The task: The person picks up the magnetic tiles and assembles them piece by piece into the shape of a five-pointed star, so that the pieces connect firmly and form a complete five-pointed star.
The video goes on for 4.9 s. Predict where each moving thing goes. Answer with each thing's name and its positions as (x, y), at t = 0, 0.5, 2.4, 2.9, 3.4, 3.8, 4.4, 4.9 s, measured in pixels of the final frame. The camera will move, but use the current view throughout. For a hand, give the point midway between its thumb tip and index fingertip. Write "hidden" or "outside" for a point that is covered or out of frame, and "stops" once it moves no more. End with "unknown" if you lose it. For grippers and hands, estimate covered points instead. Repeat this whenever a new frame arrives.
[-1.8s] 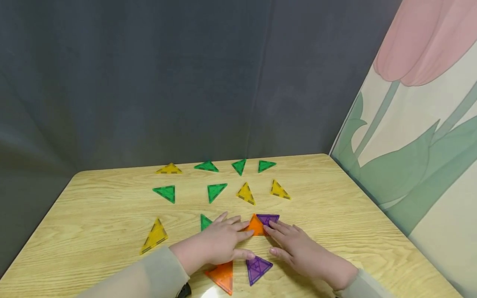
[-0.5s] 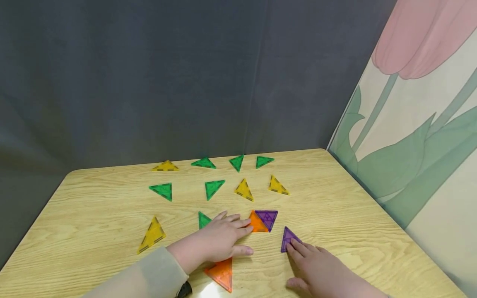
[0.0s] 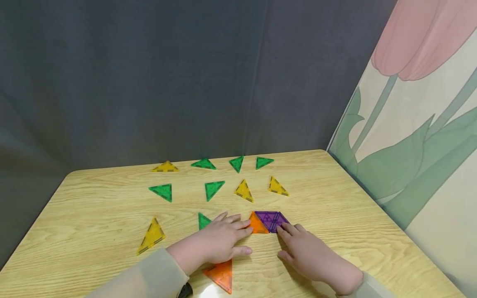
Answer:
orange triangle tile: (222, 275) (224, 269) (253, 237) (253, 237) (253, 237) (253, 237) (259, 235) (259, 244)
purple triangle tile: hidden (151, 281) hidden (273, 286) (287, 249) (288, 244) stops
left hand: (258, 240) outside unknown
right hand: (282, 241) (283, 240) (285, 241) (288, 225) (289, 222) (288, 223) (287, 225) (279, 221)

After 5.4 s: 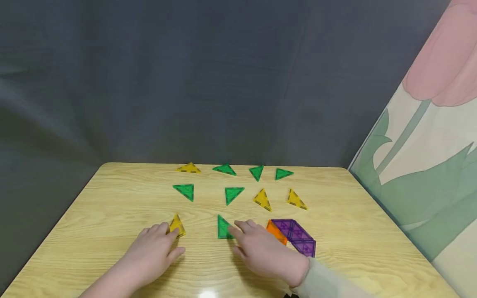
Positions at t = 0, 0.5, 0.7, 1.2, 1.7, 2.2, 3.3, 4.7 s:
yellow triangle tile: (176, 226) (178, 225) (178, 225) (192, 230) (197, 233) stops
green triangle tile: (224, 228) (223, 227) (219, 231) (211, 236) (208, 235) stops
green triangle tile: (186, 190) (186, 190) (186, 190) (186, 190) (186, 190) (186, 190) (192, 197) (198, 198)
green triangle tile: (232, 194) (232, 194) (232, 194) (232, 194) (232, 194) (232, 194) (229, 193) (206, 198)
left hand: (191, 240) (193, 235) (193, 239) (196, 238) (201, 241) (190, 216) (191, 197) (201, 197)
right hand: (236, 237) (222, 243) (222, 248) (219, 246) (215, 242) (227, 212) (238, 197) (215, 202)

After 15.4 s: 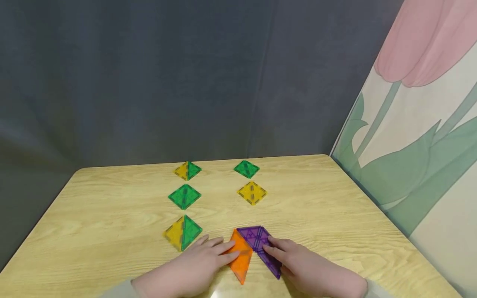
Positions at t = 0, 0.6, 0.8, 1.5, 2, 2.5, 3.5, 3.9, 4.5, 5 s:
orange triangle tile: (239, 242) (225, 256) (225, 256) (227, 255) (227, 253) (227, 250) (224, 250) (225, 249) (227, 244) (227, 244)
purple triangle tile: (250, 235) (239, 247) (239, 247) (240, 245) (241, 244) (242, 242) (238, 241) (239, 241) (241, 235) (240, 233)
purple triangle tile: (263, 241) (256, 255) (256, 255) (257, 254) (258, 253) (257, 252) (253, 249) (253, 250) (255, 245) (255, 244)
orange triangle tile: (241, 265) (225, 279) (225, 279) (227, 278) (227, 276) (226, 274) (223, 272) (223, 273) (225, 269) (226, 267)
purple triangle tile: (271, 262) (262, 277) (262, 277) (262, 276) (261, 275) (258, 274) (253, 272) (253, 274) (254, 268) (253, 266)
left hand: (240, 265) (204, 256) (208, 258) (209, 256) (209, 255) (213, 254) (220, 254) (220, 253) (221, 248) (221, 248)
right hand: (276, 258) (290, 253) (289, 255) (289, 257) (286, 254) (284, 253) (268, 259) stops

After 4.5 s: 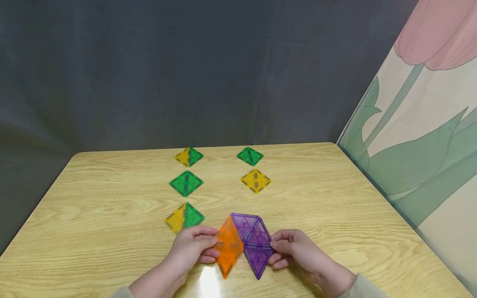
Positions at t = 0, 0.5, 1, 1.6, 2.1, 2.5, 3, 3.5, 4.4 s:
orange triangle tile: (230, 233) (229, 233) (229, 231) (230, 230) (230, 226) (230, 221) (230, 219) stops
purple triangle tile: (244, 224) (244, 223) (241, 223) (242, 223) (242, 219) (244, 214) (243, 211) stops
purple triangle tile: (259, 234) (259, 234) (256, 234) (255, 233) (254, 228) (256, 223) stops
orange triangle tile: (227, 258) (229, 257) (232, 254) (234, 249) (234, 242) stops
purple triangle tile: (258, 258) (257, 257) (255, 253) (254, 247) (252, 242) (252, 238) (252, 236) (246, 243) (246, 243)
left hand: (224, 237) (224, 237) (225, 238) (225, 240) (225, 236) (224, 233) (221, 231) (162, 200) (165, 211)
right hand: (273, 244) (273, 246) (272, 247) (271, 244) (271, 242) (272, 237) (274, 234) (254, 196) (214, 208)

